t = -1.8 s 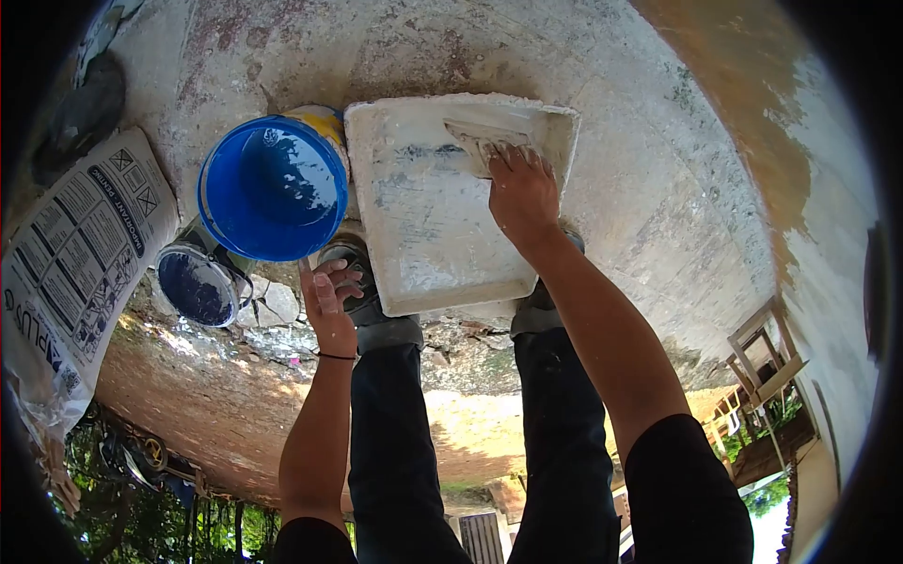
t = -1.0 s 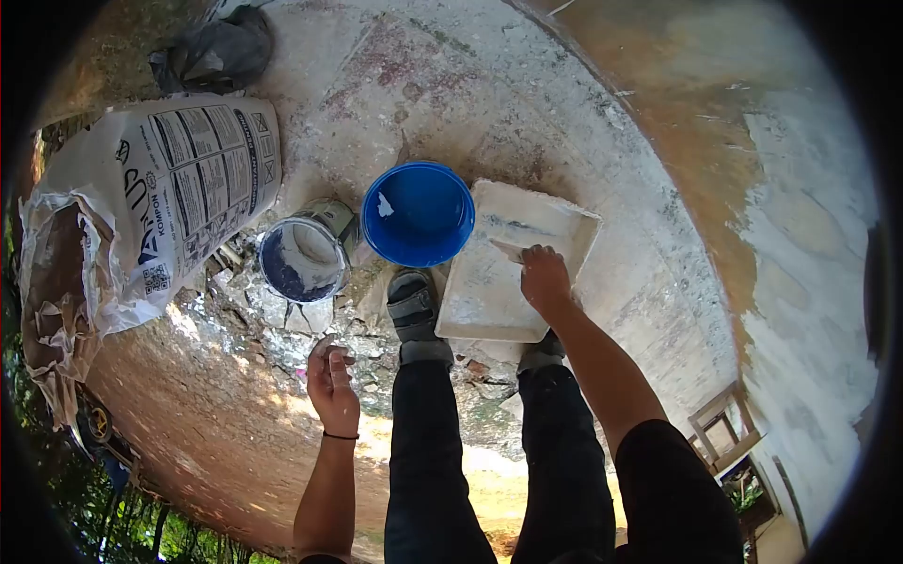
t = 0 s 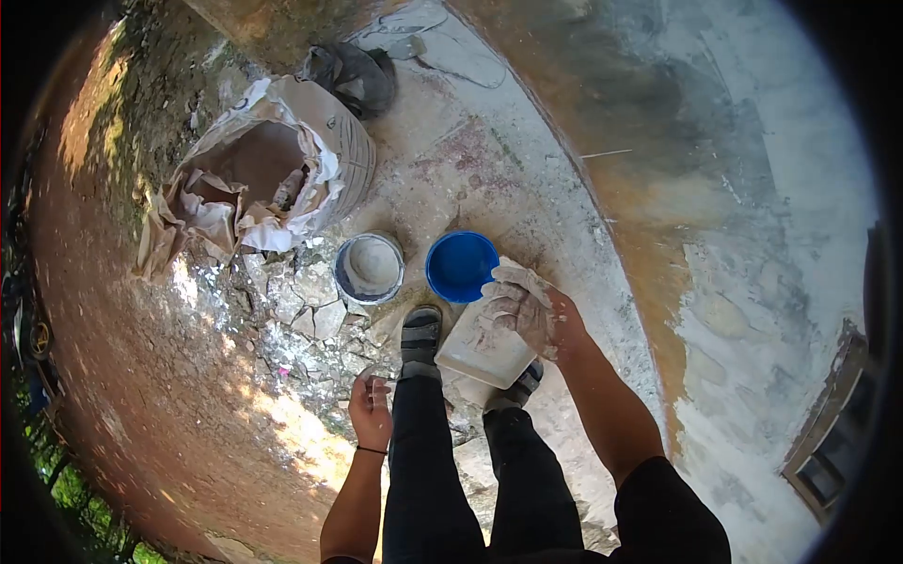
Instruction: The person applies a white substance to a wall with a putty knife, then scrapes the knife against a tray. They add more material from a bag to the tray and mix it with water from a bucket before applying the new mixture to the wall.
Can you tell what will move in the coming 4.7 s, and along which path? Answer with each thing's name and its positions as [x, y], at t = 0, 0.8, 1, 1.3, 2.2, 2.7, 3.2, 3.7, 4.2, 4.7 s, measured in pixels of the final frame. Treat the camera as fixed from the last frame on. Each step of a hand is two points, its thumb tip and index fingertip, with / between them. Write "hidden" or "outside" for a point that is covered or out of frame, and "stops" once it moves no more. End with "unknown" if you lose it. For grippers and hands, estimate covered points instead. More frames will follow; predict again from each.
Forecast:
plaster-coated putty knife with handle: [289, 188] hidden hidden hidden hidden hidden [261, 160] [260, 157] hidden hidden
left hand: [377, 382]/[374, 370] [335, 416]/[330, 403] [333, 426]/[327, 411] [330, 428]/[326, 416] [321, 420]/[321, 407] [321, 420]/[316, 407] [323, 422]/[316, 407] [327, 413]/[320, 397] [288, 386]/[283, 363] [198, 275]/[186, 244]
right hand: [535, 275]/[495, 275] [234, 182]/[262, 170] [253, 175]/[275, 164] [290, 169]/[304, 164] [281, 175]/[292, 165] [265, 173]/[291, 155] [281, 184]/[310, 155] [289, 187]/[305, 154] [283, 171]/[288, 171] [272, 172]/[287, 158]

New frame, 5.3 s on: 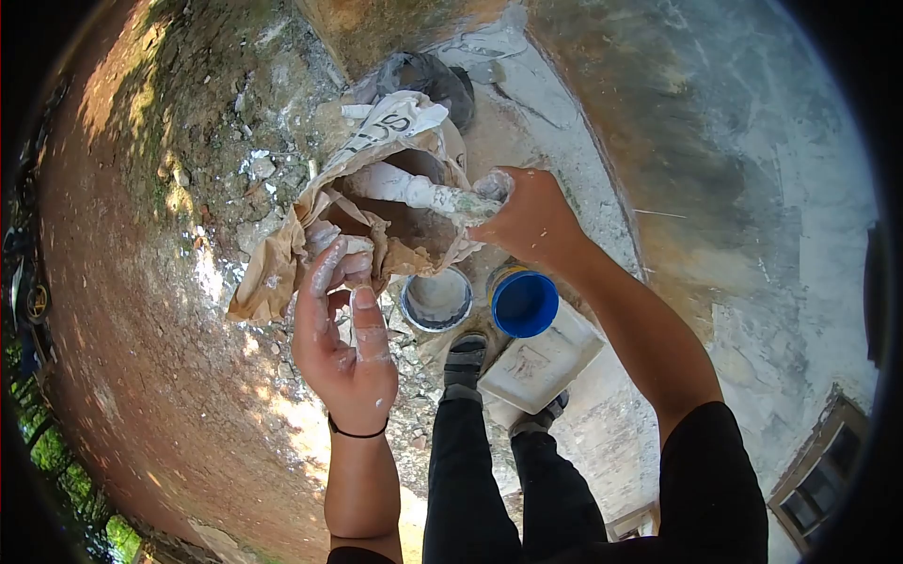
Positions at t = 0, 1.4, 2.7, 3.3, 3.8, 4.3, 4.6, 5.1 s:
plaster-coated putty knife with handle: [419, 192] [458, 215] [453, 212] [554, 318] [598, 400] [570, 374] [564, 367] [567, 365]
left hand: [364, 291]/[339, 247] [421, 349]/[399, 311] [442, 327]/[426, 288] [546, 391]/[532, 361] [634, 391]/[639, 376] [600, 371]/[603, 359] [592, 365]/[595, 354] [586, 364]/[591, 354]
right hand: [469, 236]/[489, 191] [508, 267]/[525, 225] [507, 261]/[522, 218] [578, 377]/[598, 333] [595, 434]/[602, 426] [561, 398]/[568, 399] [555, 391]/[562, 392] [557, 388]/[563, 390]

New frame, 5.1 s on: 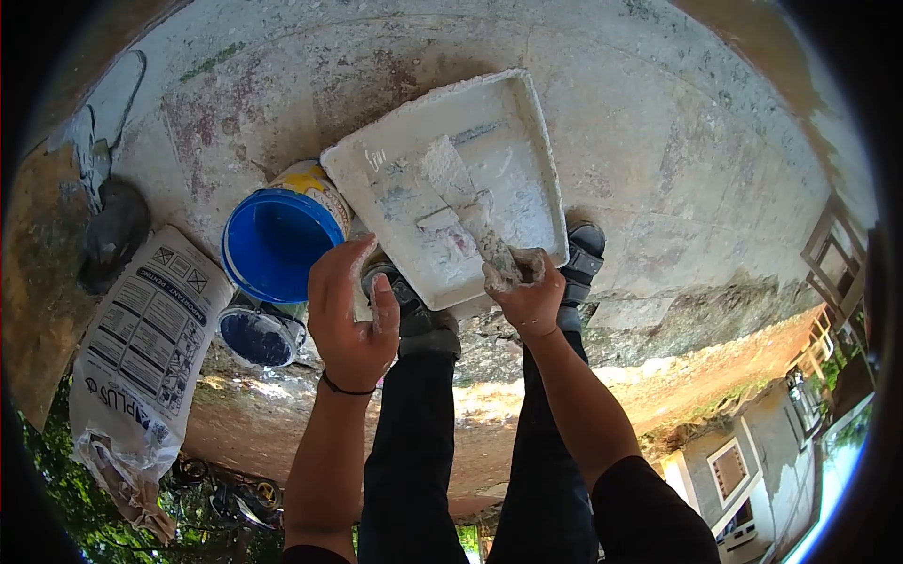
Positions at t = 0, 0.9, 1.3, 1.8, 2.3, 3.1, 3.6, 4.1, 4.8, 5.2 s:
plaster-coated putty knife with handle: [470, 209] [520, 230] [501, 227] [487, 210] [497, 208] [135, 508] [110, 485] hidden hidden hidden
left hand: [379, 275]/[367, 241] [383, 295]/[370, 257] [369, 302]/[354, 263] [390, 314]/[376, 279] unknown
right hand: [486, 272]/[511, 255] [533, 300]/[557, 277] [512, 294]/[537, 273] [499, 278]/[524, 259] [509, 277]/[529, 252] outside/[149, 558] [118, 506]/[96, 476] [242, 323]/[250, 293] [475, 253]/[453, 233] [469, 242]/[452, 224]

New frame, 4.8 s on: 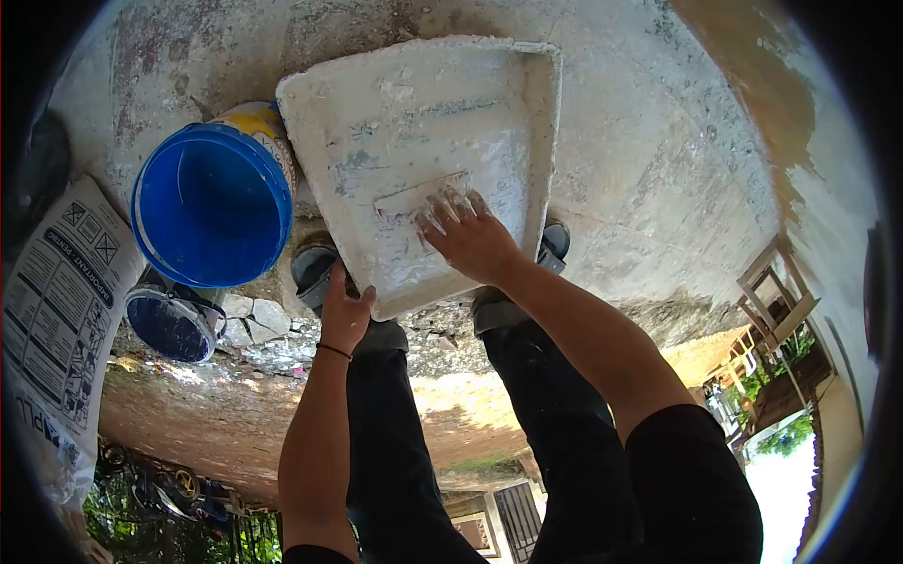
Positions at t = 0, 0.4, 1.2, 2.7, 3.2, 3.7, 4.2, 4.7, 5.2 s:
white plastic mixing tray: [426, 166] [438, 182] [437, 183] [432, 182] [431, 177] stops
flat wide scraper blade: [422, 210] [432, 202] [434, 136] [424, 102] [419, 137] [433, 140] [423, 101] [436, 158] [428, 96]
left hand: [371, 286]/[351, 256] [365, 303]/[365, 269] [378, 304]/[377, 269] [375, 302]/[375, 269] [373, 302]/[371, 268] stops
right hand: [442, 243]/[421, 217] [457, 231]/[439, 207] [453, 149]/[430, 133] [449, 119]/[430, 102] [443, 148]/[426, 127] [459, 163]/[439, 141] [446, 128]/[431, 104] [461, 172]/[444, 145] [451, 116]/[430, 93]

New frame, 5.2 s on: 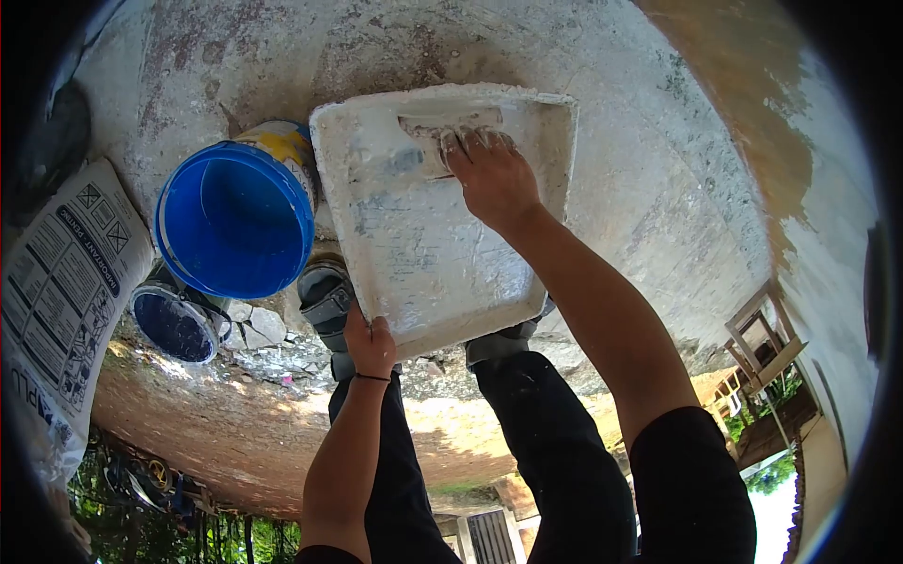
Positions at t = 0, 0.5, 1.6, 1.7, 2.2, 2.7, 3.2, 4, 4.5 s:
flat wide scraper blade: [449, 142] [456, 146] [455, 204] [454, 208] [455, 216] stops
left hand: [375, 323]/[371, 292] [372, 320]/[369, 292] [365, 308]/[357, 281] [366, 306]/[354, 277] [381, 300]/[367, 277] [357, 296]/[355, 282] [354, 288]/[340, 276] [183, 489]/[182, 471] [189, 528]/[181, 509]
right hand: [468, 165]/[451, 141] [476, 169]/[468, 146] [462, 239]/[456, 211] [460, 248]/[454, 218] [455, 277]/[455, 241] [469, 309]/[476, 275] [456, 320]/[469, 274] unknown

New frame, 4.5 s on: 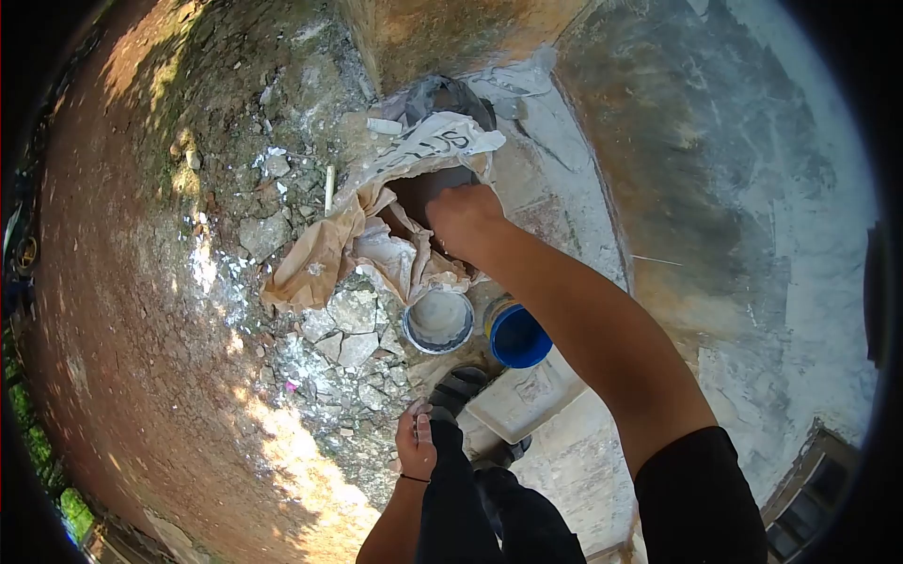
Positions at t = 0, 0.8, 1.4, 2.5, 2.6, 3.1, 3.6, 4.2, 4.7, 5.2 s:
plaster-coated putty knife with handle: hidden hidden [448, 211] [489, 229] [494, 232] [573, 345] [571, 408] [560, 393] [558, 387] [555, 385]
left hand: [421, 417]/[422, 402] [421, 415]/[419, 395] [430, 416]/[430, 397] [444, 416]/[444, 396] [446, 416]/[447, 396] [530, 427]/[523, 401] [587, 427]/[576, 409] [579, 435]/[571, 422] stops
right hand: [452, 233]/[452, 229] [447, 224]/[447, 227] [484, 256]/[491, 223] [531, 286]/[540, 244] [535, 290]/[546, 248] [588, 397]/[612, 370] [561, 434]/[575, 430] [547, 413]/[559, 414] [544, 408]/[556, 409] [540, 404]/[553, 406]

